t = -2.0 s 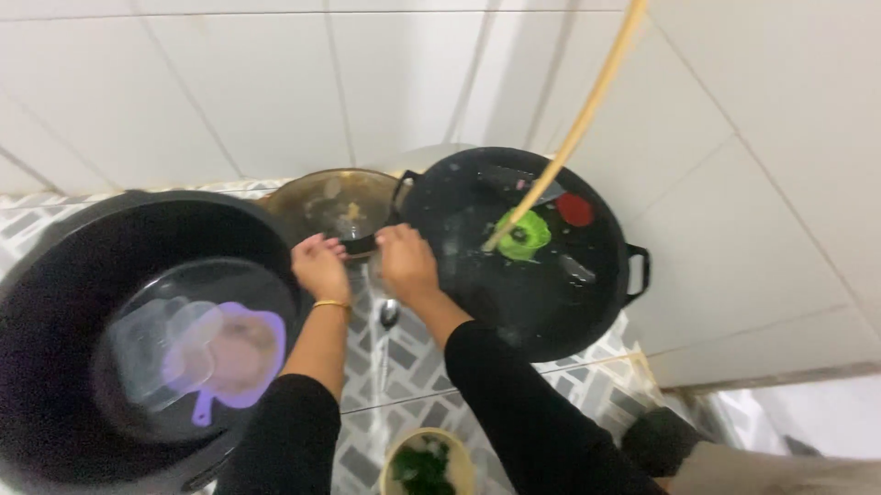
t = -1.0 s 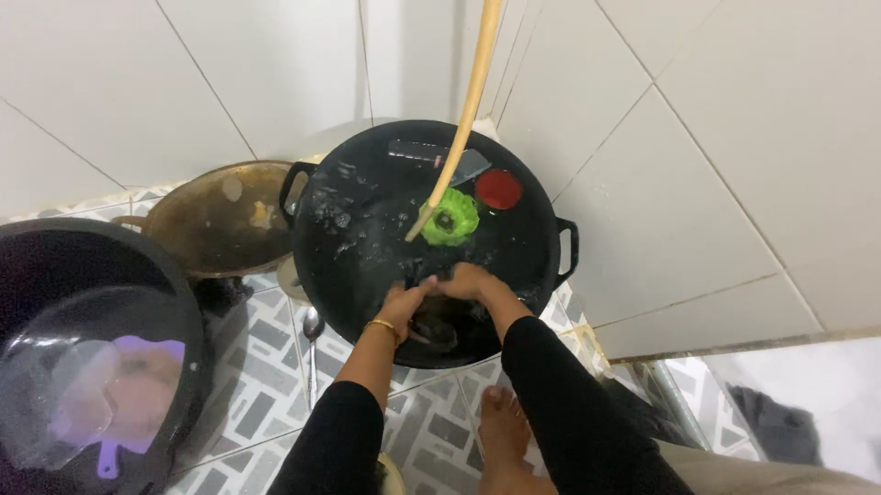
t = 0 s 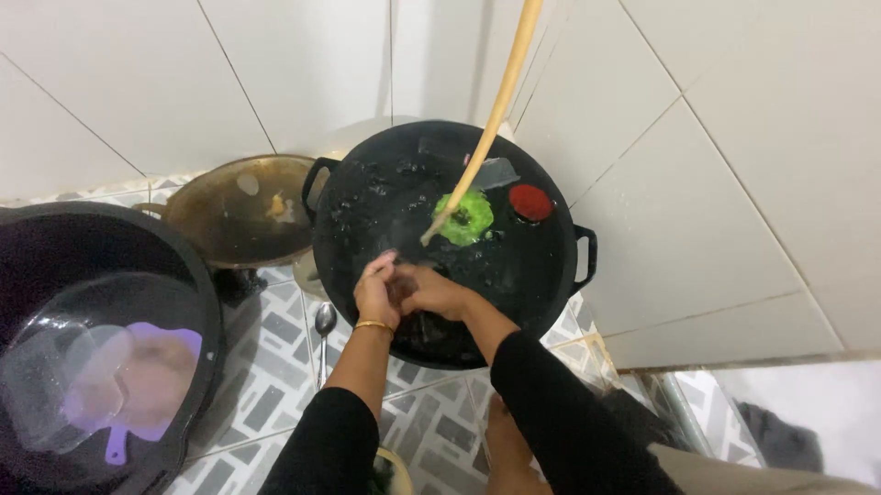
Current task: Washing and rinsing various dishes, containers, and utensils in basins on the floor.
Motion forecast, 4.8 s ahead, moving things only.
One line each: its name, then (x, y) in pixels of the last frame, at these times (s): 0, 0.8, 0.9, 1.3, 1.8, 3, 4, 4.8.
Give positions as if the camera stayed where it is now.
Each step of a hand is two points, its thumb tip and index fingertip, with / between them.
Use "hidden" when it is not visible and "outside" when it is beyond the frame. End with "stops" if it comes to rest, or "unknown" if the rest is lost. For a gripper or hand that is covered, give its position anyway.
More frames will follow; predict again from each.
small clear round jar: (402, 289) (411, 221) (402, 216) (143, 313) (117, 405) (177, 356) stops
large clear plastic jar: hidden hidden hidden hidden hidden hidden (413, 280) (396, 253)
left hand: (389, 261)/(392, 257) (438, 241)/(377, 197) (430, 240)/(374, 183) (196, 327)/(103, 294) (159, 408)/(69, 399) (400, 261)/(390, 256) (392, 250)/(414, 261) (373, 240)/(387, 254)
right hand: (404, 314)/(383, 288) (454, 223)/(430, 242) (443, 223)/(432, 239) (242, 312)/(218, 269) (172, 418)/(163, 368) (427, 246)/(428, 221) (394, 281)/(385, 279) (383, 271)/(369, 255)

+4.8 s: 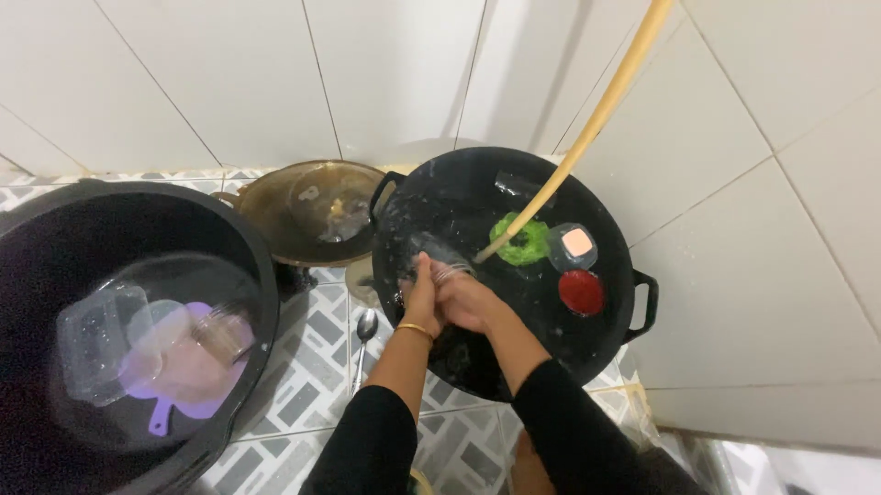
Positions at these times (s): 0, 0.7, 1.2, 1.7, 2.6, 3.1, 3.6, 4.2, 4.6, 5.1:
large clear plastic jar: (438, 269) (454, 225) (451, 227) (190, 319) (174, 389) (160, 395) stops
dark cup with red interior: (580, 292) (580, 292) (580, 292) (580, 292) (580, 292) (580, 292) (545, 291) (510, 291) (493, 291) (489, 296)
left hand: (420, 255)/(429, 270) (456, 232)/(427, 213) (464, 252)/(389, 194) (234, 349)/(145, 316) (218, 401)/(123, 374) (435, 285)/(423, 250) (491, 306)/(469, 300) (489, 283)/(472, 277) (474, 276)/(489, 286) (473, 282)/(455, 271)
right hand: (428, 289)/(416, 271) (502, 249)/(483, 244) (490, 242)/(486, 240) (240, 299)/(241, 276) (259, 367)/(249, 337) (499, 290)/(505, 270) (518, 329)/(550, 291) (478, 332)/(488, 323) (462, 319)/(470, 307) (507, 282)/(504, 302)

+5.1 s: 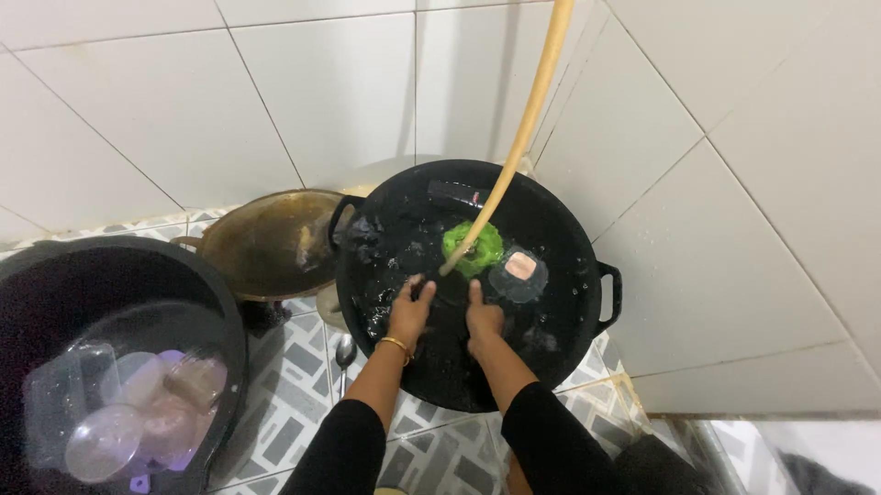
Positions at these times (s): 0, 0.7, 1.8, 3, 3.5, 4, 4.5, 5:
dark cup with red interior: (450, 297) (429, 293) (403, 237) hidden (140, 316) stops
small square container with pink label: (518, 274) (518, 274) (518, 274) (518, 274) (489, 310) (449, 314) (444, 298) (448, 302)
left hand: (435, 284)/(419, 276) (422, 276)/(403, 276) (431, 241)/(388, 210) (204, 344)/(155, 310) (454, 292)/(450, 283) (435, 280)/(454, 296) (422, 281)/(438, 279) (421, 281)/(442, 283)
right hand: (471, 280)/(473, 301) (443, 272)/(444, 281) (442, 231)/(440, 224) (225, 342)/(217, 303) (498, 269)/(509, 260) (449, 334)/(442, 319) (432, 333)/(423, 314) (459, 303)/(451, 305)

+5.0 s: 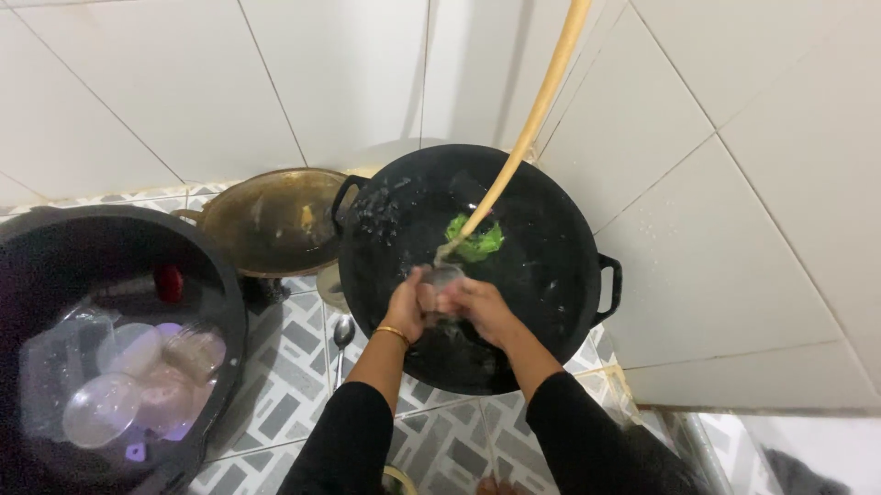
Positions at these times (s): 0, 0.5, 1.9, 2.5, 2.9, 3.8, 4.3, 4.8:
small square container with pink label: (442, 290) (449, 269) (177, 298) stops
clear drinking glass: hidden hidden hidden hidden hidden (423, 281) (424, 290) (428, 258)
left hand: (416, 269)/(438, 272) (448, 256)/(450, 259) (268, 269)/(233, 267) (436, 286)/(430, 284) (454, 291)/(448, 290) (422, 241)/(423, 250) (423, 263)/(426, 266) (451, 260)/(421, 247)
right hand: (453, 292)/(445, 293) (482, 253)/(460, 252) (336, 271)/(333, 256) (482, 273)/(523, 266) (488, 297)/(513, 281) (415, 287)/(413, 269) (422, 294)/(419, 290) (476, 245)/(449, 266)

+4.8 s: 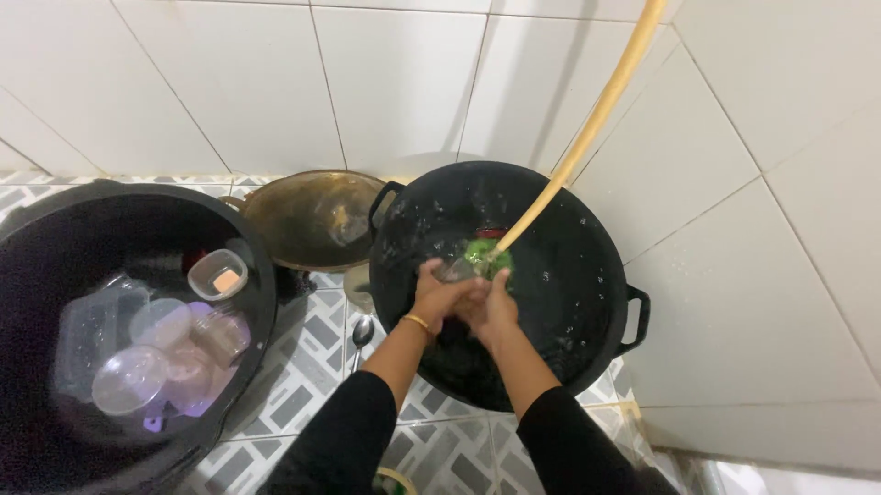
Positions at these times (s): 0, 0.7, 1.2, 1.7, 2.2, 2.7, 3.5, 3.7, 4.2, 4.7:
dark cup with red interior: (489, 221) (489, 221) (489, 221) (489, 221) (489, 221) (489, 221) (489, 221) (493, 213) (479, 278) (479, 309)
clear drinking glass: (461, 276) (341, 264) (180, 391) (217, 365) (221, 349) (223, 366) (191, 407) stops
left hand: (481, 281)/(452, 265) (400, 269)/(353, 225) (251, 376)/(195, 357) (241, 394)/(232, 360) (259, 360)/(239, 323) (246, 329)/(235, 342) (450, 285)/(449, 276) (452, 295)/(446, 283) (443, 245)/(447, 266) (475, 274)/(483, 287)
right hand: (505, 269)/(477, 286) (426, 242)/(426, 244) (264, 365)/(264, 347) (266, 379)/(266, 342) (255, 367)/(239, 325) (247, 343)/(262, 303) (475, 256)/(465, 242) (487, 257)/(485, 238) (496, 271)/(495, 267) (490, 299)/(492, 297)

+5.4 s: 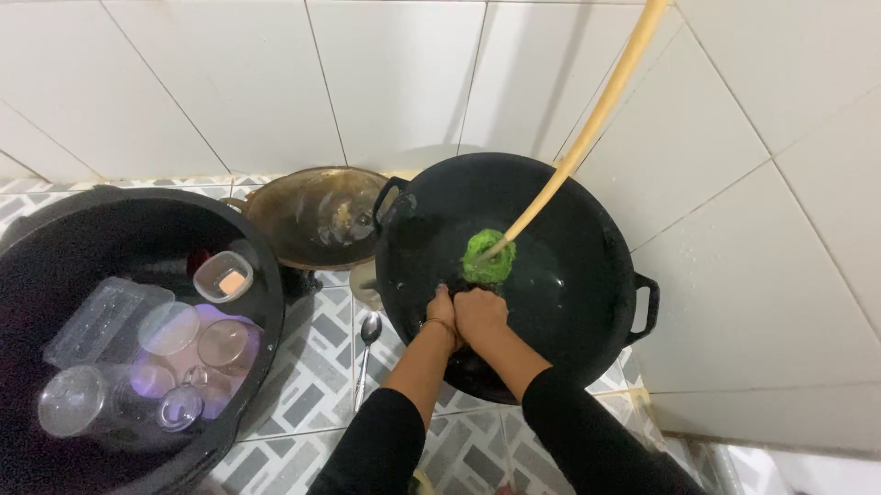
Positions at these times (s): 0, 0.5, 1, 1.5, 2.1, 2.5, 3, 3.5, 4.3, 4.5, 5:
dark cup with red interior: (461, 296) (482, 300) (458, 295) (453, 252) (343, 241) (172, 341) (158, 349) stops
small square container with pink label: (223, 276) (223, 276) (223, 276) (223, 276) (223, 276) (223, 276) (237, 282) (243, 292) (252, 308) (250, 305) (224, 297)
left hand: (444, 281)/(457, 299) (469, 271)/(468, 296) (451, 267)/(452, 284) (471, 238)/(420, 218) (369, 251)/(319, 217) (209, 341)/(155, 323) (265, 310)/(260, 301) (262, 283)/(247, 276) (245, 314)/(236, 311) (246, 311)/(238, 308) (314, 213)/(312, 198)
right hand: (470, 318)/(474, 318) (457, 300)/(457, 305) (460, 292)/(456, 288) (493, 250)/(468, 246) (405, 237)/(409, 232) (245, 366)/(226, 330) (270, 333)/(266, 309) (259, 321)/(253, 288) (269, 320)/(250, 293) (265, 313)/(250, 291) (375, 229)/(379, 212)

